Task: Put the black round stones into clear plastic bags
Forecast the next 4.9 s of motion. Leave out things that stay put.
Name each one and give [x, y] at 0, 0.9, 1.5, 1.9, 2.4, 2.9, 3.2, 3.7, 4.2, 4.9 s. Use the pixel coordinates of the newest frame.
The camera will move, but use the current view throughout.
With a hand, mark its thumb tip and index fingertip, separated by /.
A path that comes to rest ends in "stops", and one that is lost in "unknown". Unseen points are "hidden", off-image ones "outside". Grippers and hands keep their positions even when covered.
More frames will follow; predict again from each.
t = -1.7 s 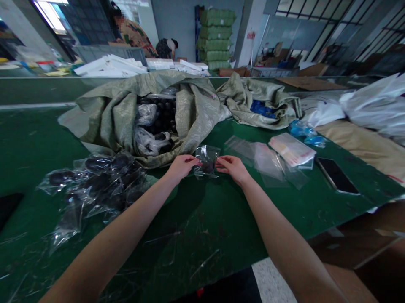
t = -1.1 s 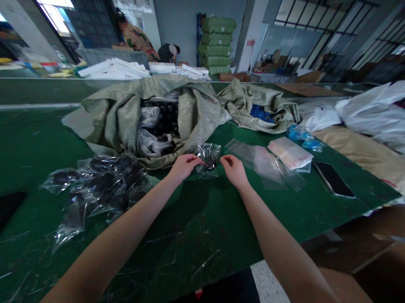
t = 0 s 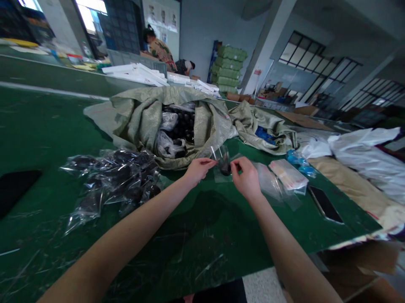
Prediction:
clear bag with black stone inside: [222, 163] [218, 175] [217, 178] stops
left hand: [218, 162]/[217, 164] [213, 170]/[212, 172] [210, 171]/[209, 169] [208, 171]/[209, 165] [210, 168]/[210, 167] [211, 172]/[210, 172] [211, 172]/[208, 172] [209, 177]/[206, 175] [209, 178]/[206, 175] [207, 178]/[203, 177]
right hand: [233, 164]/[231, 168] [227, 171]/[226, 173] [226, 172]/[226, 170] [229, 175]/[227, 175] [228, 173]/[226, 172] [229, 171]/[229, 171] [227, 176]/[230, 172] [226, 178]/[229, 172] [225, 179]/[229, 173] [223, 181]/[226, 175]

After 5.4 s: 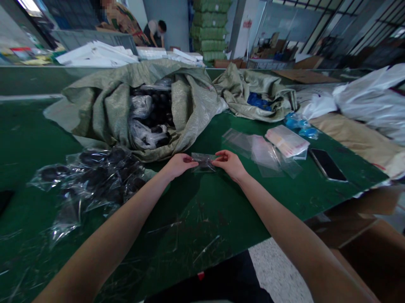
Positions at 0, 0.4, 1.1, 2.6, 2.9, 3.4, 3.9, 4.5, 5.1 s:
black round stone: hidden hidden hidden hidden hidden [203, 163] [206, 183] [194, 163] [194, 163]
small clear plastic bag: hidden hidden hidden [243, 141] [243, 141] [243, 141] [241, 143] [212, 143] [190, 157]
left hand: [199, 164]/[195, 163] [197, 165]/[194, 165] [199, 156]/[195, 156] [162, 118]/[160, 115] [173, 115]/[165, 118] [202, 170]/[202, 160] [209, 182]/[207, 164] [185, 137]/[194, 148] [186, 152]/[186, 154]
right hand: [212, 163]/[215, 155] [211, 164]/[215, 156] [212, 158]/[213, 159] [229, 149]/[228, 153] [235, 148]/[234, 150] [241, 149]/[240, 146] [239, 150]/[238, 150] [218, 155]/[211, 153] [203, 164]/[195, 162]

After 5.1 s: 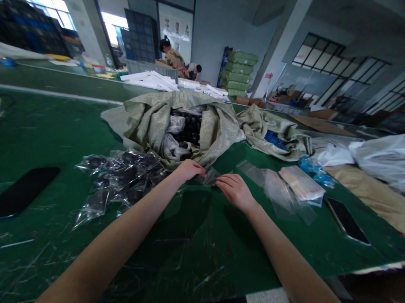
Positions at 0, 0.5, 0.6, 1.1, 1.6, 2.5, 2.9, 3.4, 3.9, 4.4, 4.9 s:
small clear plastic bag: [209, 177] [208, 160] [207, 162] [208, 156] [208, 159] [212, 149] [213, 154] [213, 146] [210, 149] [209, 149] [211, 173]
left hand: [207, 171]/[206, 173] [209, 156]/[208, 156] [210, 156]/[209, 158] [206, 154]/[205, 155] [208, 154]/[206, 159] [207, 158]/[204, 169] [208, 155]/[201, 172] [206, 155]/[197, 173] [198, 160]/[194, 168] [196, 158]/[194, 163] [205, 168]/[205, 168]
right hand: [221, 186]/[215, 182] [216, 158]/[217, 157] [211, 155]/[211, 155] [211, 152]/[208, 153] [213, 153]/[211, 157] [226, 152]/[224, 155] [224, 152]/[223, 156] [226, 153]/[225, 156] [224, 154]/[223, 158] [225, 155]/[224, 160] [217, 169]/[219, 175]

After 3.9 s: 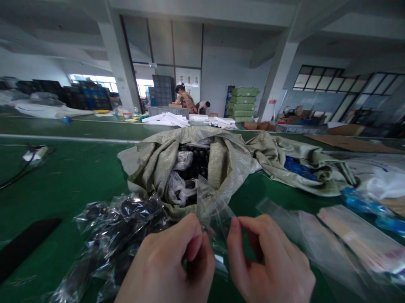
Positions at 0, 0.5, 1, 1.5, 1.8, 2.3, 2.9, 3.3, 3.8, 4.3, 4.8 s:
black round stone: hidden hidden hidden [236, 242] [254, 224] [265, 228] [256, 223] [255, 228] [253, 227] [253, 222] [254, 217]
small clear plastic bag: [214, 215] [214, 214] [221, 232] [233, 229] [239, 226] [242, 222] [249, 221] [251, 219] [254, 216] [253, 209] [254, 206]
left hand: [198, 234]/[189, 260] [195, 230]/[190, 245] [213, 226]/[213, 226] [227, 223]/[226, 221] [235, 220]/[234, 215] [242, 217]/[240, 214] [254, 215]/[246, 218] [256, 217]/[250, 219] [263, 225]/[251, 222] [259, 230]/[255, 216] [258, 228]/[251, 217]
right hand: [236, 222]/[234, 228] [237, 222]/[237, 230] [230, 225]/[233, 234] [239, 230]/[229, 228] [249, 231]/[249, 216] [262, 231]/[268, 224] [252, 229]/[255, 219] [247, 235]/[253, 222] [252, 226]/[253, 227] [258, 223]/[251, 229] [260, 221]/[254, 230]

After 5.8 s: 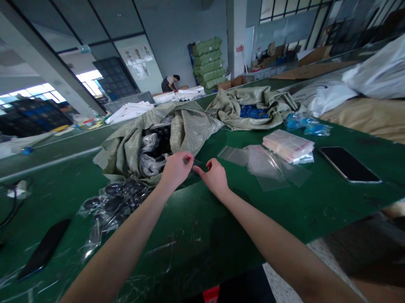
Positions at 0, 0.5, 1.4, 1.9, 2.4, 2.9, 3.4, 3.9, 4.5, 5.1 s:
black round stone: [193, 172] [186, 175] [170, 188] [179, 197] [187, 189] [188, 188] [190, 183] [187, 187] stops
small clear plastic bag: [196, 167] [186, 172] [171, 183] [177, 191] [186, 184] [186, 183] [188, 178] [186, 181] stops
left hand: [192, 158]/[194, 160] [183, 171]/[181, 171] [163, 178]/[164, 178] [168, 181]/[169, 184] [183, 174]/[185, 173] [184, 169]/[184, 172] [181, 170]/[181, 172] [177, 170]/[179, 174] [174, 170]/[176, 173] [170, 166]/[172, 170]
right hand: [196, 167]/[205, 167] [191, 163]/[193, 166] [180, 177]/[182, 180] [184, 175]/[189, 178] [188, 172]/[192, 173] [191, 173]/[194, 174] [195, 170]/[197, 172] [191, 168]/[197, 170] [193, 170]/[196, 170] [190, 170]/[192, 173]

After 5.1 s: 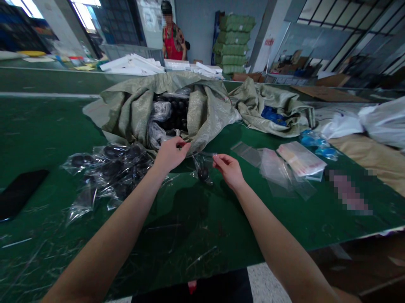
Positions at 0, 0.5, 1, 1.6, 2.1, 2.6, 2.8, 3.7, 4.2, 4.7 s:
black round stone: [203, 173] [205, 176] [205, 177] [204, 176] [205, 176] [204, 176] [204, 177] [211, 172] [218, 173] [219, 172]
small clear plastic bag: [203, 167] [206, 172] [206, 173] [205, 173] [206, 173] [205, 173] [206, 174] [212, 168] [219, 167] [219, 167]
left hand: [194, 147]/[192, 150] [210, 160]/[212, 159] [207, 160]/[207, 160] [210, 160]/[212, 159] [210, 160]/[211, 159] [208, 160]/[209, 160] [207, 161]/[208, 160] [176, 136]/[168, 143] [213, 165]/[209, 166] [211, 163]/[211, 163]
right hand: [215, 157]/[214, 160] [213, 160]/[209, 160] [212, 162]/[207, 163] [214, 161]/[209, 162] [214, 162]/[209, 162] [213, 163]/[208, 163] [212, 163]/[207, 163] [225, 153]/[224, 155] [232, 151]/[230, 153] [231, 151]/[230, 153]

